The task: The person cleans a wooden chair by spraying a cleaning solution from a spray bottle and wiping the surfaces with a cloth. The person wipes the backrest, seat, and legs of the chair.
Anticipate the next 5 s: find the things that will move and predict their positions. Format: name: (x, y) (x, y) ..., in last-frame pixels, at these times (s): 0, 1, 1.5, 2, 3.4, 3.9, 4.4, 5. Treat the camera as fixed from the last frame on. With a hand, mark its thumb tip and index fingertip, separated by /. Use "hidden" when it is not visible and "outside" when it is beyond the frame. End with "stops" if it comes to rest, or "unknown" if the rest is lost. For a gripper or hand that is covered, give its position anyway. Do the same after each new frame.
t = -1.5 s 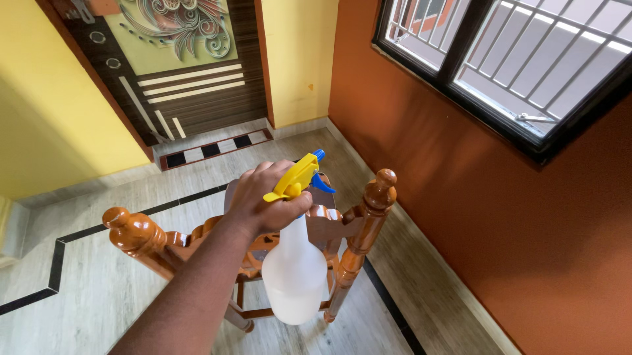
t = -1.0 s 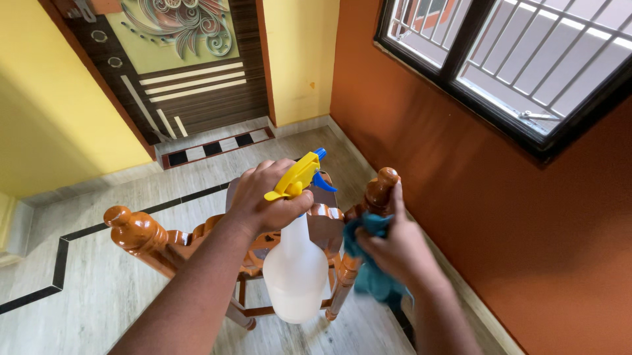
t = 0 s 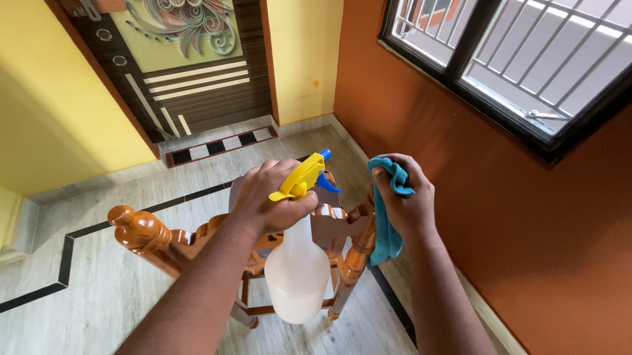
teal cloth: (385, 207) (372, 233) (370, 231) (362, 239) (412, 267) (409, 218) (389, 224) (386, 246)
left hand: (311, 196)/(303, 171) (309, 197)/(301, 178) (305, 195)/(299, 180) (303, 196)/(297, 179) (303, 197)/(299, 181) (304, 198)/(298, 180) (306, 198)/(298, 182) (303, 196)/(293, 182)
right hand: (376, 171)/(383, 162) (403, 185)/(397, 177) (366, 209)/(381, 193) (356, 231)/(356, 218) (420, 272)/(410, 253) (381, 203)/(379, 199) (365, 217)/(367, 212) (352, 234)/(363, 216)

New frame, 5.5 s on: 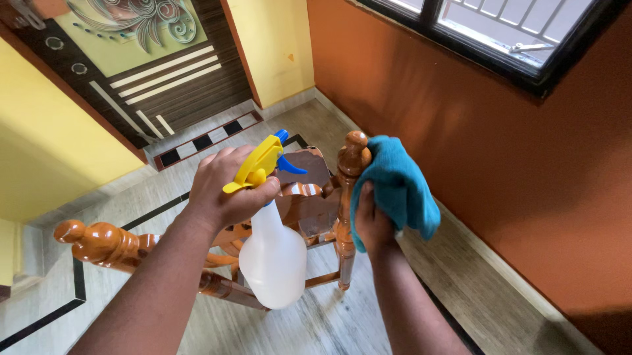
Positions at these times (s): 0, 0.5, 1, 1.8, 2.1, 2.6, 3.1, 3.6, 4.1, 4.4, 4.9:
white spray bottle with yellow and blue trigger head: (270, 235) (273, 229) (272, 232) (312, 217) (322, 221) (322, 213) (315, 215) (305, 217) (296, 217) (286, 227) (283, 231)
teal cloth: (397, 189) (385, 188) (359, 231) (406, 176) (409, 181) (405, 203) (412, 204) (384, 197) (369, 219) (359, 252) (376, 214)
left hand: (273, 181)/(262, 171) (274, 183)/(266, 166) (283, 192)/(286, 150) (307, 161)/(316, 138) (318, 164)/(322, 142) (331, 157)/(326, 151) (317, 158)/(308, 154) (309, 161)/(311, 141) (307, 170)/(305, 152) (293, 180)/(300, 143) (288, 179)/(285, 159)
right hand: (367, 185)/(373, 172) (383, 175)/(369, 169) (380, 203)/(366, 201) (367, 182)/(378, 165) (370, 166)/(381, 152) (381, 193)/(388, 182) (384, 195)/(392, 185) (397, 156)/(388, 153) (398, 164)/(363, 155) (374, 191)/(354, 187) (394, 219)/(377, 197)

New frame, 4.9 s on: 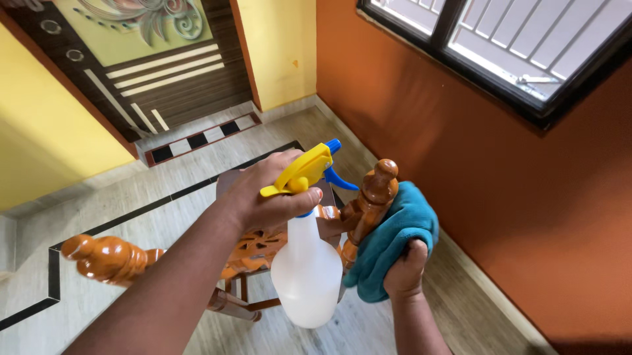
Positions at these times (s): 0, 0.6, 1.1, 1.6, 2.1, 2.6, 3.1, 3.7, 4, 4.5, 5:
teal cloth: (393, 237) (388, 219) (386, 236) (377, 254) (402, 244) (396, 198) (389, 219) (381, 233) (376, 249) (401, 230) (384, 253)
right hand: (412, 244)/(394, 219) (355, 206)/(368, 191) (358, 219)/(365, 209) (354, 236)/(356, 227) (385, 237)/(395, 224) (372, 185)/(375, 170) (370, 208)/(380, 195) (362, 221)/(369, 210) (358, 238)/(368, 225) (384, 228)/(390, 218) (420, 233)/(399, 224)

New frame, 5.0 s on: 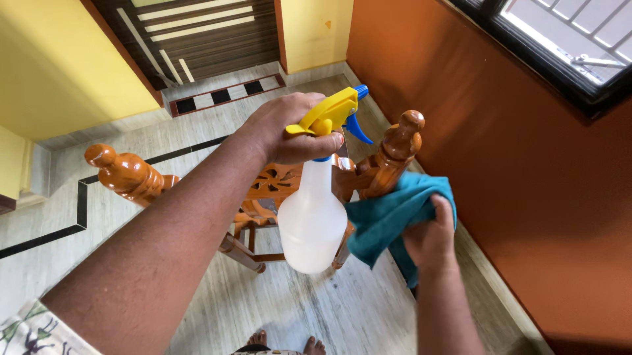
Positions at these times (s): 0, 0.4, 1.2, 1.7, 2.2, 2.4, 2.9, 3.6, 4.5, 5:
teal cloth: (395, 215) (408, 275) (389, 158) (397, 157) (399, 175) (383, 210) (414, 185) (374, 192) (404, 177) (377, 211)
right hand: (435, 200)/(415, 189) (403, 250)/(422, 233) (449, 120)/(459, 136) (369, 157)/(435, 145) (384, 181)/(427, 169) (374, 207)/(407, 189) (404, 190)/(448, 169) (369, 199)/(377, 180) (396, 181)/(440, 154) (376, 214)/(400, 191)

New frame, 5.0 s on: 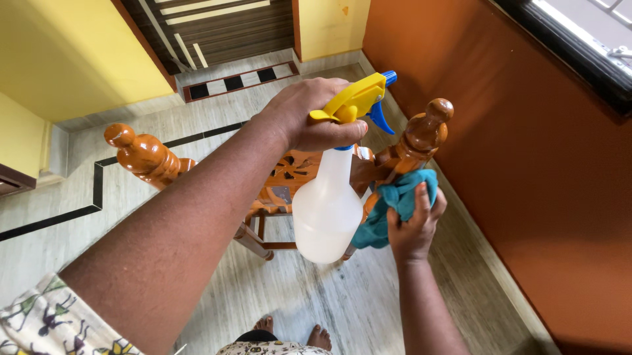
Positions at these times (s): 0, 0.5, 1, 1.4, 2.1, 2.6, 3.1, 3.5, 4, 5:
teal cloth: (395, 204) (409, 220) (417, 199) (393, 221) (411, 160) (383, 204) (402, 220) (430, 159) (403, 218) (402, 202)
left hand: (361, 132)/(350, 111) (358, 127)/(351, 105) (357, 130)/(347, 108) (356, 131)/(347, 109) (359, 132)/(349, 108) (357, 131)/(346, 110) (357, 130)/(345, 109) (358, 132)/(348, 109) (358, 133)/(347, 109) (357, 133)/(364, 92)
right hand: (393, 207)/(422, 184) (418, 209)/(451, 181) (425, 174)/(441, 139) (403, 201)/(417, 174) (404, 175)/(422, 148) (383, 220)/(384, 193) (407, 224)/(419, 199) (423, 152)/(481, 123) (400, 197)/(432, 169) (392, 200)/(430, 181)

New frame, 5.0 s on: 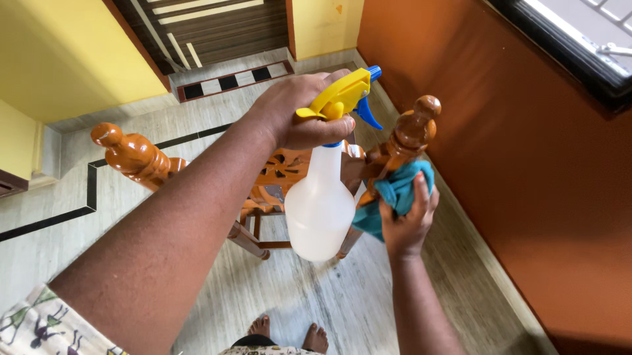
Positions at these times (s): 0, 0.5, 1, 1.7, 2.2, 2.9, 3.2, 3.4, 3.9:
white spray bottle with yellow and blue trigger head: (323, 184) (317, 175) (266, 277) (279, 285) (306, 265) (243, 272) (211, 273) (197, 270) (169, 281)
teal cloth: (395, 195) (397, 231) (410, 274) (402, 276) (441, 258) (341, 185) (298, 174) (277, 174) (243, 180)
left hand: (348, 127)/(355, 87) (343, 140)/(365, 59) (276, 247)/(287, 200) (293, 270)/(297, 221) (310, 245)/(312, 215) (260, 253)/(265, 215) (230, 248)/(235, 207) (214, 244)/(213, 203) (187, 252)/(187, 212)
right hand: (385, 194)/(421, 175) (397, 216)/(421, 190) (415, 255)/(452, 230) (411, 253)/(449, 228) (442, 244)/(477, 217) (348, 177)/(387, 156) (299, 171)/(330, 147) (272, 175)/(295, 147) (238, 193)/(236, 164)

